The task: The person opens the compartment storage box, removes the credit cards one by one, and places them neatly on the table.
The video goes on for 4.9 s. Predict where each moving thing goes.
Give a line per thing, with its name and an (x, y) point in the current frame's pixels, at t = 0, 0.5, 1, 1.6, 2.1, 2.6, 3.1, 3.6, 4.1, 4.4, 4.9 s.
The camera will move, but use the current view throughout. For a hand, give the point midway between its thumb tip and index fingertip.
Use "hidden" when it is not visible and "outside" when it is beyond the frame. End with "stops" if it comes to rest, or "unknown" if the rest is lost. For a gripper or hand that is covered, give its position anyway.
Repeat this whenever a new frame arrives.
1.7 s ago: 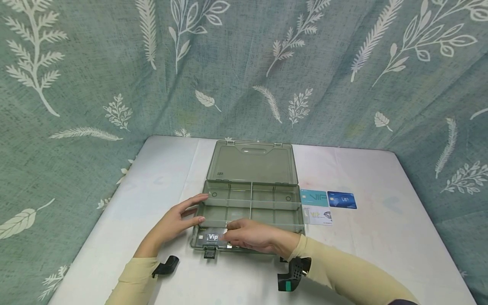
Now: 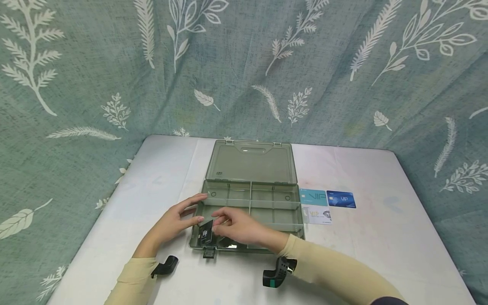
black VIP card: (205, 233) (205, 233) (207, 233) (210, 232) (215, 232) (223, 230) (236, 225) (252, 223) (270, 221) (284, 219) (303, 216)
right hand: (203, 222) (197, 226) (200, 227) (206, 226) (212, 225) (221, 223) (235, 217) (251, 215) (269, 212) (283, 211) (302, 209)

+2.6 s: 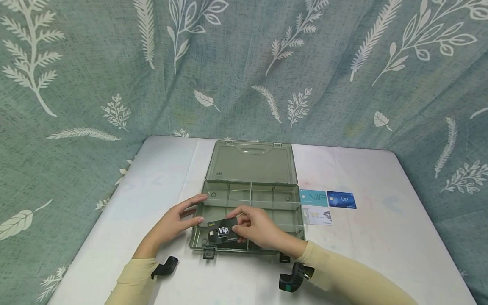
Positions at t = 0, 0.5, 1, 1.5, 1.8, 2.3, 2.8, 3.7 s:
black VIP card: (223, 230) (236, 226) (252, 224) (270, 221) (284, 219) (303, 216) (322, 216) (348, 218)
right hand: (221, 223) (235, 218) (251, 215) (269, 213) (283, 211) (302, 210) (321, 208) (348, 211)

